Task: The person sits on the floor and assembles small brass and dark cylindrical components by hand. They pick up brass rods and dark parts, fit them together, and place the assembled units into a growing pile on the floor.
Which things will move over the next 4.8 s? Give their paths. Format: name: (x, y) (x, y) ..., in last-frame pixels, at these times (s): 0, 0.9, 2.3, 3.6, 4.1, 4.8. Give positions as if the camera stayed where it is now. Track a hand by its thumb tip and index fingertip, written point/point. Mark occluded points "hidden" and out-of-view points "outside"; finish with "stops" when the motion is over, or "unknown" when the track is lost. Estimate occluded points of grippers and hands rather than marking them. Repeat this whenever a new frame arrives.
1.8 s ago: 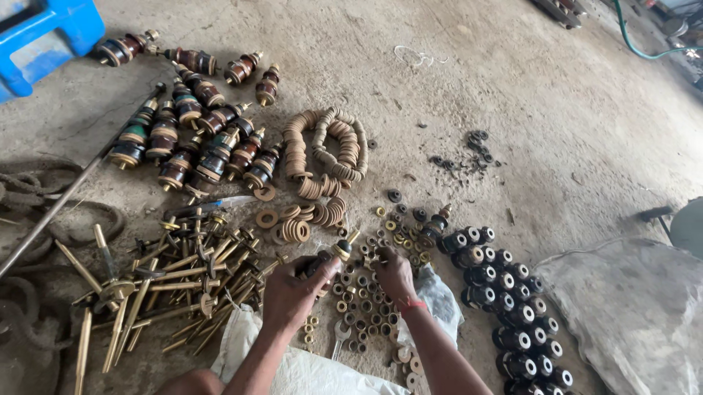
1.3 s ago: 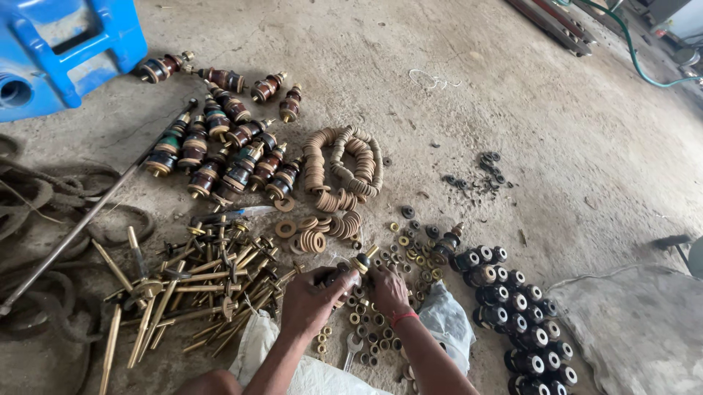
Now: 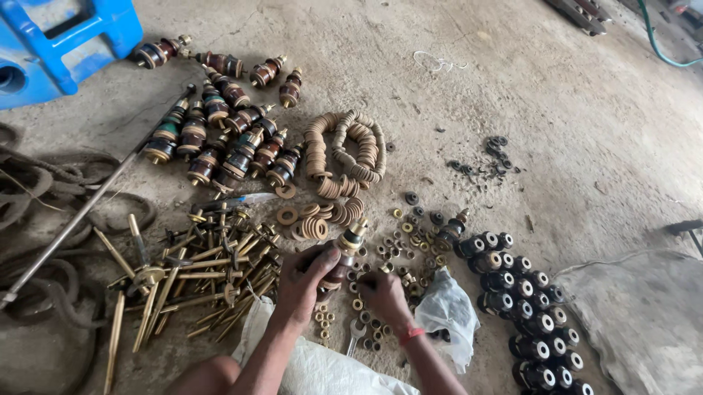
assembled brass and ceramic bushing: (342, 255) (352, 266) (367, 288) (359, 292) (361, 286) (209, 138)
brass nut: (386, 268) (378, 237) hidden (398, 298) (395, 286) hidden
left hand: (333, 253)/(344, 257) (345, 263)/(353, 270) (366, 292)/(369, 283) (359, 312)/(359, 281) (367, 311)/(363, 292) (221, 152)/(205, 135)
right hand: (361, 279)/(359, 274) (398, 245)/(397, 232) (398, 244)/(378, 229) (407, 297)/(404, 274) (408, 290)/(407, 271) (389, 307)/(391, 313)

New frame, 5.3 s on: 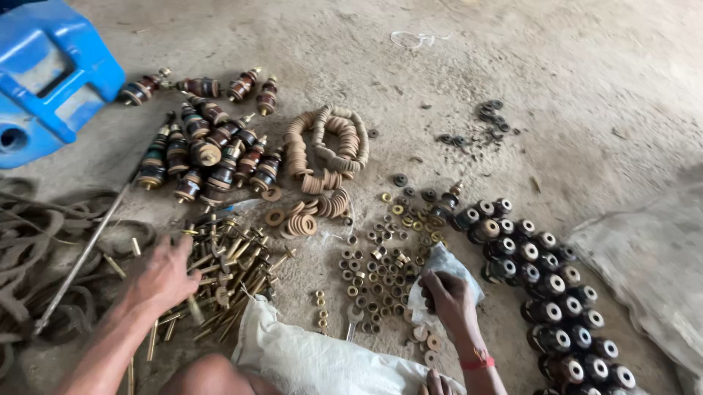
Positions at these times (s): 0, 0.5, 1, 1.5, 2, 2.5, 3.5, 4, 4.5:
flanged brass rod: hidden (319, 301) (286, 242) (276, 237) (280, 232) (323, 238) (325, 254) (286, 240) (300, 248)
tan cork washer: hidden hidden hidden hidden (336, 205) (345, 206) (318, 285) (288, 272) (301, 265)
left hand: (191, 274)/(183, 246) (342, 267)/(337, 282) (288, 233)/(299, 245) (270, 234)/(282, 239) (271, 231)/(285, 235) (297, 237)/(305, 257) (314, 243)/(327, 263) (276, 239)/(286, 241) (291, 229)/(308, 239)
right hand: (427, 269)/(421, 286) (372, 266)/(367, 264) (398, 276)/(398, 271) (345, 194)/(347, 195) (335, 213)/(339, 208) (354, 218)/(355, 191) (437, 307)/(443, 297) (416, 284)/(420, 285) (501, 263)/(526, 266)

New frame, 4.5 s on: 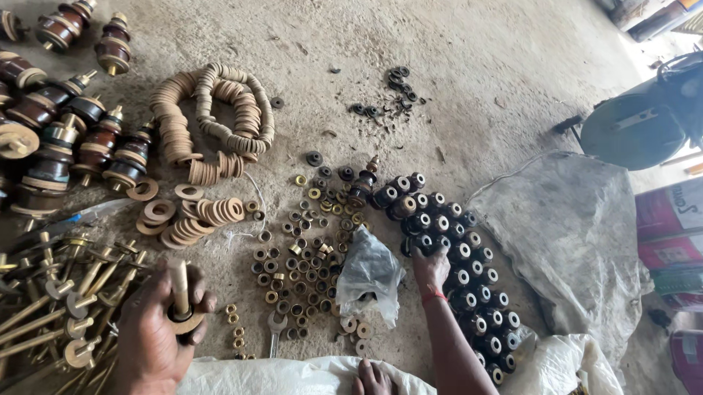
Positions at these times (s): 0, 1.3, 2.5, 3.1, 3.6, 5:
flanged brass rod: (180, 294) (170, 291) (206, 277) (243, 288) (238, 294) (207, 282)
brown ceramic insulator: hidden (161, 314) (170, 296) (215, 313) (221, 336) (189, 347)
dark ceramic insulator: hidden (199, 283) (257, 263) (259, 298) (187, 358) (201, 292)
tan cork washer: hidden hidden (208, 265) (230, 304) (221, 322) (196, 328)
left hand: (161, 271)/(192, 277) (66, 307)/(165, 274) (132, 274)/(186, 290) (167, 277)/(236, 282) (169, 278)/(237, 286) (175, 323)/(215, 272)
right hand: (412, 247)/(434, 246) (189, 311)/(201, 222) (208, 301)/(208, 236) (278, 251)/(247, 249) (195, 327)/(182, 305) (347, 324)/(356, 315)

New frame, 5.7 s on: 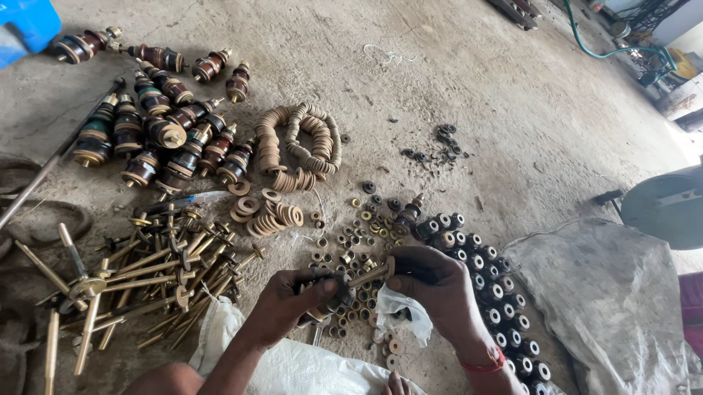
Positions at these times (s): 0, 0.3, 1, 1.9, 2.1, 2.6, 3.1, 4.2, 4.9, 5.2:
flanged brass rod: (349, 285) (347, 302) (281, 226) (298, 231) (298, 233) (306, 239) (311, 235) (321, 243) (327, 253) (339, 253)
brown ceramic insulator: (308, 302) (310, 305) (269, 274) (279, 276) (281, 276) (288, 274) (291, 274) (298, 278) (302, 284) (306, 290)
dark ceramic insulator: (334, 292) (340, 305) (277, 237) (293, 240) (294, 242) (301, 246) (306, 243) (317, 251) (321, 260) (328, 262)
tan cork washer: hidden hidden (273, 261) (285, 262) (287, 263) (294, 266) (297, 265) (305, 271) hidden hidden
small tan washer: (390, 269) (389, 292) (281, 218) (303, 222) (303, 226) (312, 229) (316, 229) (326, 237) (332, 246) (340, 253)
brass cup washer: hidden hidden hidden hidden hidden hidden hidden (359, 213) (338, 242) (346, 248)
left hand: (328, 288)/(338, 283) (350, 315)/(346, 303) (267, 236)/(278, 239) (286, 237)/(290, 238) (288, 236)/(290, 240) (293, 238)/(300, 243) (298, 240)/(303, 244) (309, 248)/(313, 252) (313, 256)/(320, 256) (320, 262)/(325, 261)
right hand: (392, 284)/(391, 251) (389, 315)/(382, 287) (353, 260)/(351, 254) (398, 306)/(399, 307) (392, 307)/(396, 303) (372, 240)/(377, 234) (371, 246)/(375, 244) (371, 220)/(368, 213) (383, 249)/(372, 237) (372, 240)/(367, 218)

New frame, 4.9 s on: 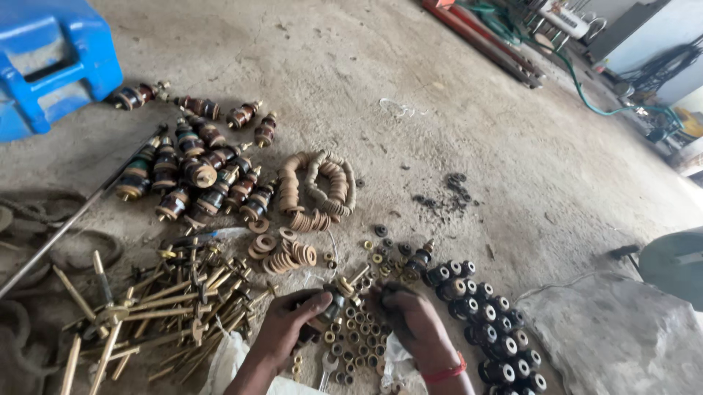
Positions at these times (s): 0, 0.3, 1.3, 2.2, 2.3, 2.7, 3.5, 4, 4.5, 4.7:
flanged brass rod: (336, 296) (348, 297) (360, 325) (331, 295) (335, 291) (341, 301) (317, 283) (326, 290) (337, 298) (343, 302)
brown ceramic insulator: (312, 327) (316, 333) (326, 328) (303, 311) (306, 307) (313, 317) (301, 319) (304, 324) (316, 327) (317, 334)
dark ceramic insulator: (331, 303) (337, 306) (350, 324) (325, 299) (328, 295) (335, 304) (313, 287) (320, 295) (331, 303) (336, 308)
small tan washer: (342, 290) (349, 297) (368, 324) (337, 291) (341, 287) (349, 295) (326, 271) (334, 280) (348, 288) (350, 292)
brass cup washer: (347, 285) (355, 292) (373, 324) (344, 286) (347, 282) (356, 291) (330, 266) (339, 275) (353, 284) (355, 287)
brass nut: hidden hidden hidden hidden hidden (373, 279) (335, 259) (344, 269) (359, 278) (360, 281)
left hand: (323, 298)/(329, 299) (329, 305)/(334, 305) (355, 347)/(346, 325) (328, 301)/(325, 296) (329, 303)/(326, 300) (334, 310)/(334, 300) (307, 284)/(314, 275) (312, 294)/(322, 289) (326, 302)/(334, 294) (324, 298)/(336, 304)
right hand: (391, 294)/(380, 282) (380, 284)/(375, 263) (384, 337)/(376, 319) (376, 310)/(379, 308) (393, 292)/(389, 294) (383, 269)/(374, 264) (320, 309)/(315, 298) (362, 262)/(359, 248) (373, 274)/(374, 261) (378, 278)/(377, 267)

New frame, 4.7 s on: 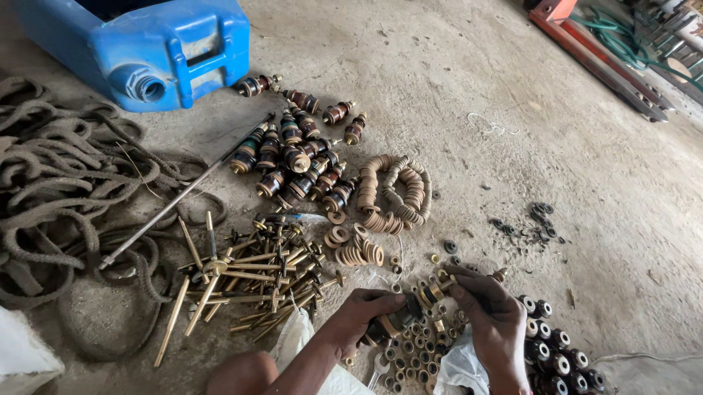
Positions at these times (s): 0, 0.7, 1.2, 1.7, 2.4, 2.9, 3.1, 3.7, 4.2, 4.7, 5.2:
flanged brass rod: (415, 305) (418, 318) (418, 302) (301, 162) (328, 147) (328, 147) (328, 147) (328, 147) (328, 147) hidden hidden
flanged brass rod: hidden hidden hidden hidden hidden (424, 365) (430, 360) (371, 257) (383, 280) (418, 322) (412, 352)
brown ceramic insulator: (380, 329) (388, 325) (382, 313) (345, 227) (307, 140) (307, 140) (307, 140) (307, 140) hidden hidden hidden
dark ceramic insulator: (409, 308) (416, 318) (415, 303) (299, 160) (328, 145) (328, 145) (328, 145) (328, 145) hidden hidden hidden
tan cork washer: hidden hidden hidden hidden hidden hidden hidden (387, 262) (411, 263) (382, 338) (384, 364)
left hand: (399, 295)/(406, 306) (410, 319)/(412, 309) (407, 305)/(408, 301) (311, 162)/(302, 171) (285, 269)/(275, 255) (411, 308)/(407, 316) (410, 327)/(413, 331) (353, 255)/(346, 267) (365, 275)/(355, 293) (394, 310)/(396, 321) (393, 339)/(403, 345)
right hand: (457, 292)/(459, 280) (457, 275)/(450, 267) (442, 283)/(436, 260) (436, 351)/(436, 341) (462, 360)/(458, 347) (487, 368)/(458, 349) (463, 385)/(460, 373) (380, 263)/(385, 256) (416, 276)/(420, 252) (549, 350)/(538, 324) outside

